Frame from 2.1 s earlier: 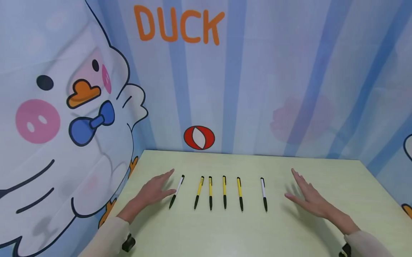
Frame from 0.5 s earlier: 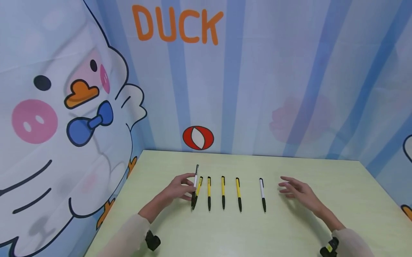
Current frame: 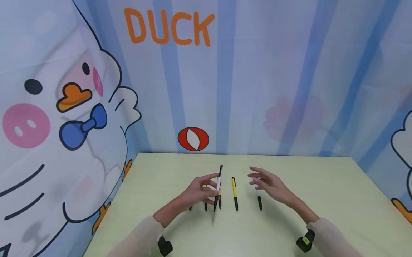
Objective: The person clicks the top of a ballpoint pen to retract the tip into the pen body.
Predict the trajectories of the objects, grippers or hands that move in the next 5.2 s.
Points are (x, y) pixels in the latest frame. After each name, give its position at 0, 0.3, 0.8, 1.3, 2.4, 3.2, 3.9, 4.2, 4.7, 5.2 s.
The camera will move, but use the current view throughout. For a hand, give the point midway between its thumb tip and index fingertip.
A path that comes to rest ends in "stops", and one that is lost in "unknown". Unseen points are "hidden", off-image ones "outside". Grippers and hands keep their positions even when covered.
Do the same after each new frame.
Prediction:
white ballpoint pen with black grip: (218, 188) (228, 189) (227, 186) (230, 187) (228, 187) (201, 188) (175, 189) (172, 191) stops
left hand: (218, 179) (226, 179) (225, 175) (228, 176) (226, 175) (201, 176) (177, 180) (175, 183) (175, 187) (178, 177)
right hand: (247, 170) (237, 169) (229, 172) (229, 176) (229, 176) (253, 176) (268, 181) (271, 183) (270, 183) (274, 184)

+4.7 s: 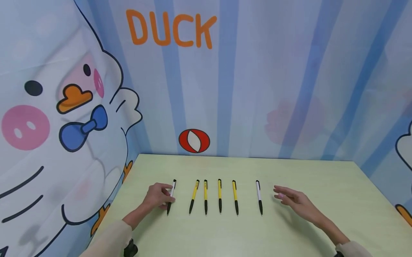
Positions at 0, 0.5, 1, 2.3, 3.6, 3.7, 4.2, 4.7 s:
yellow ballpoint pen with black grip: (194, 196) (194, 196) (194, 196) (203, 191) (230, 201) (231, 201) stops
left hand: (175, 189) (178, 179) (196, 182) (205, 181) (229, 186) stops
right hand: (271, 187) (275, 187) (276, 187) (271, 185) (235, 184) (233, 185) stops

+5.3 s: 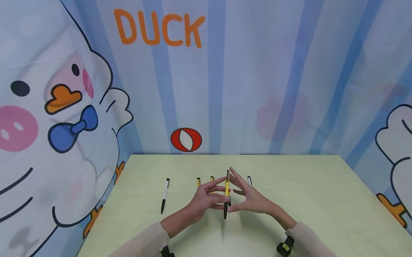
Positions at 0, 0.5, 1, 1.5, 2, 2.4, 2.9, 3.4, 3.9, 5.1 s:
yellow ballpoint pen with black grip: (227, 194) (210, 193) (188, 191) (184, 192) stops
yellow ballpoint pen with black grip: (198, 184) (198, 184) (198, 184) (198, 184) (198, 184) (198, 184) (198, 184) (198, 184) (201, 188) (219, 186)
left hand: (226, 182) (211, 181) (190, 182) (186, 183) (185, 186) (186, 185) (195, 180) (202, 183) (201, 181) (216, 179)
right hand: (227, 182) (239, 179) (249, 181) (255, 183) (259, 182) (260, 183) (259, 184) (259, 184) (258, 185) (249, 180)

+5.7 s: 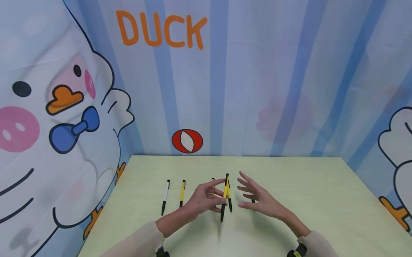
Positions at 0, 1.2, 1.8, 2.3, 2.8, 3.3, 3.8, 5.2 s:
yellow ballpoint pen with black grip: (224, 198) (227, 197) (221, 199) (209, 193) (203, 190) (199, 194) (199, 196) (200, 190)
left hand: (224, 184) (226, 185) (221, 187) (211, 183) (206, 180) (202, 184) (203, 187) (217, 183)
right hand: (236, 182) (225, 187) (228, 187) (239, 185) (251, 183) (257, 185) stops

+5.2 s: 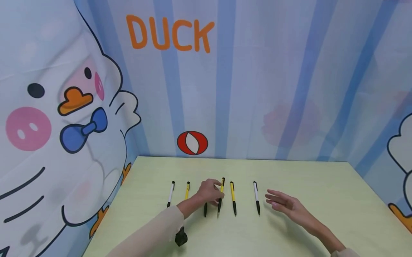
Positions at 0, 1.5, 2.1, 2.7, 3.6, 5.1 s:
yellow ballpoint pen with black grip: (221, 195) (235, 204) (230, 200) (229, 198) (216, 189) (220, 198)
left hand: (221, 186) (233, 190) (230, 187) (228, 186) (216, 180) (229, 187)
right hand: (264, 191) (233, 190) (228, 188) (241, 183) (258, 189) (267, 193)

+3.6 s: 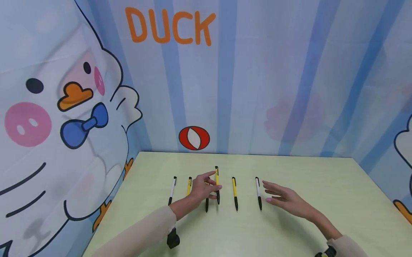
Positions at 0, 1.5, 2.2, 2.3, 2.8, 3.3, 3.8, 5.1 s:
yellow ballpoint pen with black grip: (218, 185) (221, 193) stops
yellow ballpoint pen with black grip: (235, 193) (235, 193) (239, 194) (238, 193) (235, 193) (229, 197) (227, 198) (236, 196)
left hand: (218, 175) (231, 182) (238, 184) (238, 184) (233, 186) (229, 188) (227, 186) (234, 185)
right hand: (260, 185) (269, 188) (269, 189) (268, 190) (266, 189) (263, 187) (256, 185) (234, 184)

